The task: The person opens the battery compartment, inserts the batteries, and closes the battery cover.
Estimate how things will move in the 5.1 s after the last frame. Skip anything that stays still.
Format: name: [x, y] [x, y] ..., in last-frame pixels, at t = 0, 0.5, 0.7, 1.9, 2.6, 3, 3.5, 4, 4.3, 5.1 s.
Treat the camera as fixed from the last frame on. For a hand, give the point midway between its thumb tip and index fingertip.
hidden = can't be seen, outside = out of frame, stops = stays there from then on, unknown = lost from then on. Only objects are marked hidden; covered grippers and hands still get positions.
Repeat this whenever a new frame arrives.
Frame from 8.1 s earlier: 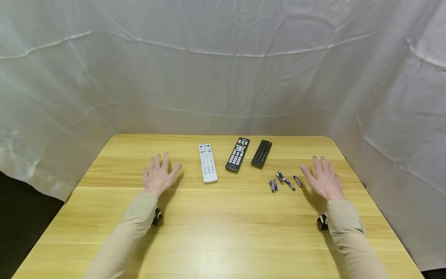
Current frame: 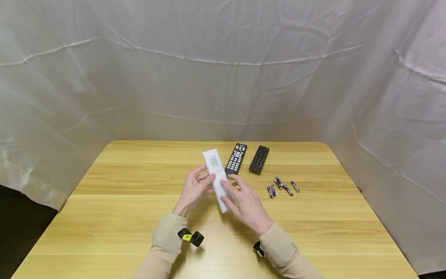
white battery cover: [222, 195] [224, 194] [226, 193] [230, 195] [230, 195] [231, 194] [234, 193] [240, 191] [242, 193] [247, 198]
right hand: [222, 190] [224, 192] [225, 193] [229, 195] [229, 197] [228, 194] [230, 192] [239, 190] [242, 193] [248, 198]

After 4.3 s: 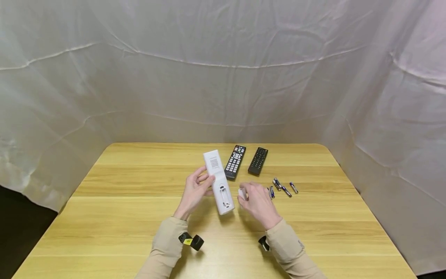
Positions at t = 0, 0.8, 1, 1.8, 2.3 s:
white battery cover: [241, 194] [246, 199] [247, 201] [247, 202] [251, 208]
right hand: [241, 193] [247, 199] [248, 201] [250, 203] [253, 193]

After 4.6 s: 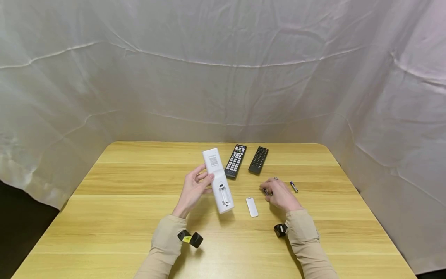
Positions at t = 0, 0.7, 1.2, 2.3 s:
blue and silver battery: [266, 191] [260, 194] [254, 190] [243, 186]
right hand: [264, 193] [264, 194] [255, 191] [244, 185]

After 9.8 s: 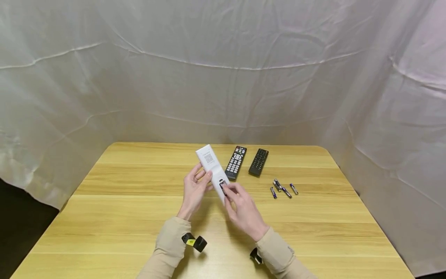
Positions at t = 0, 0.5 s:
right hand: [225, 193] [237, 185]

